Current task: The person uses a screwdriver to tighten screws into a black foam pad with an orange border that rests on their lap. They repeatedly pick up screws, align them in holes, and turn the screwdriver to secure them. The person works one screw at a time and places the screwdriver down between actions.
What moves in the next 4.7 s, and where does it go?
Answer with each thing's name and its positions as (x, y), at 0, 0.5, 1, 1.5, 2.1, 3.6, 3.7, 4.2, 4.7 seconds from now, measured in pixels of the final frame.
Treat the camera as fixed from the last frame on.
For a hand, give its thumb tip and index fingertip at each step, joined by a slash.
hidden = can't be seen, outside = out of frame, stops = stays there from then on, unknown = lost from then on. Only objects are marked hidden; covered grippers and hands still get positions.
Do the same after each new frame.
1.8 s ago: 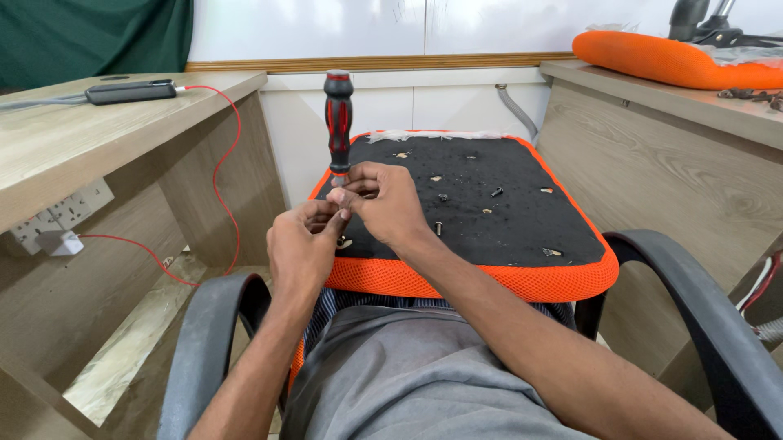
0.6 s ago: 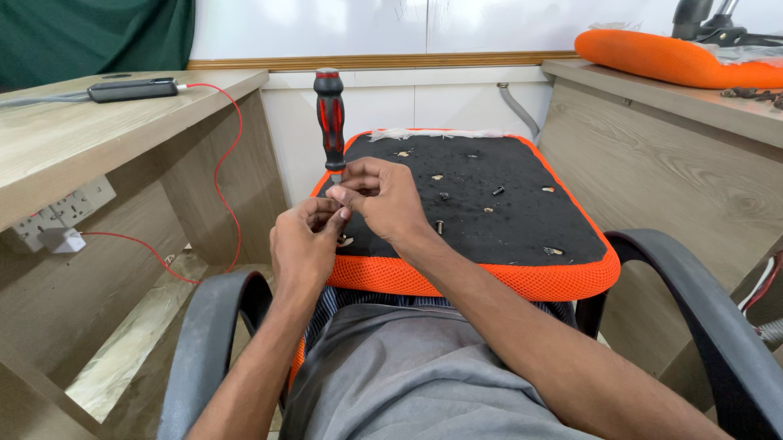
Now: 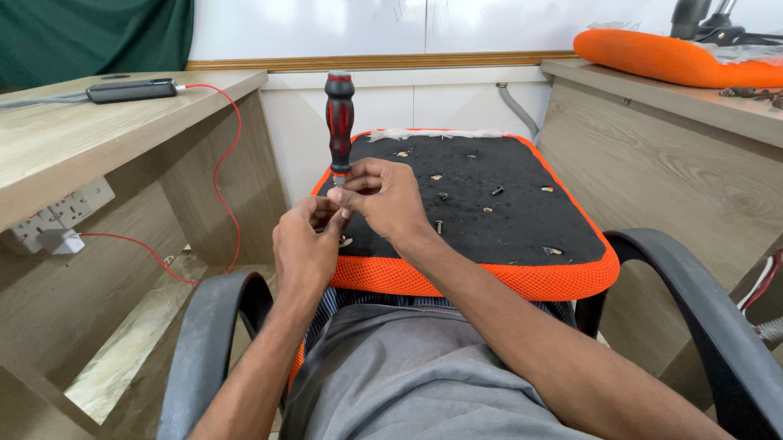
left hand: (345, 210)/(335, 208) (339, 214)/(340, 213) (333, 217)/(344, 214) (348, 217)/(340, 215) (346, 213)/(342, 213) (334, 218)/(346, 216) stops
right hand: (333, 194)/(338, 182) (336, 191)/(331, 178) (337, 190)/(330, 182) (330, 198)/(344, 194) (339, 196)/(341, 184) (323, 167)/(340, 153) (337, 151)/(327, 145) (327, 169)/(335, 161) (332, 172)/(340, 155)

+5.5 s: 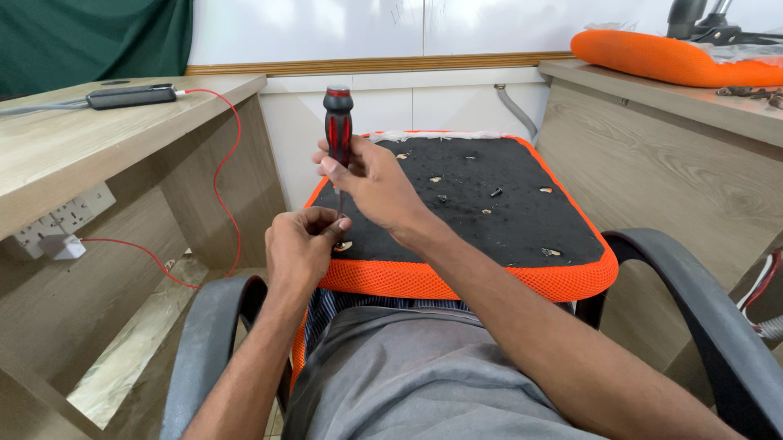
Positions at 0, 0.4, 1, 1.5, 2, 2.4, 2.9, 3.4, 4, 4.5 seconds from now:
red and black screwdriver: (339, 159) (333, 161) (332, 161) (327, 164) (329, 162) (335, 159) (328, 163) (323, 162) (322, 162) (338, 167)
right hand: (323, 159)/(318, 142) (323, 173)/(329, 157) (330, 173)/(332, 157) (331, 180)/(310, 160) (320, 175)/(330, 156) (319, 174)/(336, 161) (328, 171)/(310, 149) (323, 177)/(319, 154) (324, 172)/(305, 154) (339, 176)/(324, 157)

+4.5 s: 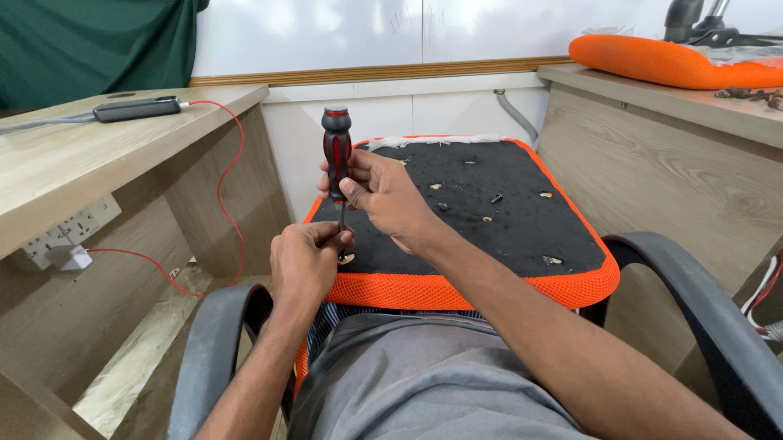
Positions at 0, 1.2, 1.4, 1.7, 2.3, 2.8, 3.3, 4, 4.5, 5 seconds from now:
red and black screwdriver: (339, 176) (351, 167) (405, 136) (494, 155) (490, 185) (481, 191) (481, 188) (468, 183) (457, 191) (456, 191)
black seat pad with orange border: (454, 211) (454, 211) (454, 211) (454, 211) (454, 211) (446, 218) (448, 221) (441, 228) stops
small dark screw: (343, 255) (403, 244) (412, 242) (412, 242) (364, 223) (333, 210) (355, 215) (392, 223) (390, 235) (391, 235)
left hand: (342, 233)/(345, 228) (347, 229)/(347, 226) (344, 218)/(337, 219) (402, 241)/(383, 225) (384, 221)/(383, 212) (327, 199)/(320, 203) (317, 213)/(310, 219) (388, 212)/(381, 217) (382, 226)/(385, 229) (399, 228)/(386, 216)
right hand: (341, 185)/(325, 167) (338, 173)/(338, 159) (392, 150)/(399, 135) (469, 152)/(481, 143) (467, 190)/(474, 180) (459, 194)/(467, 183) (463, 200)/(467, 182) (447, 189)/(457, 175) (438, 198)/(446, 184) (437, 200)/(445, 183)

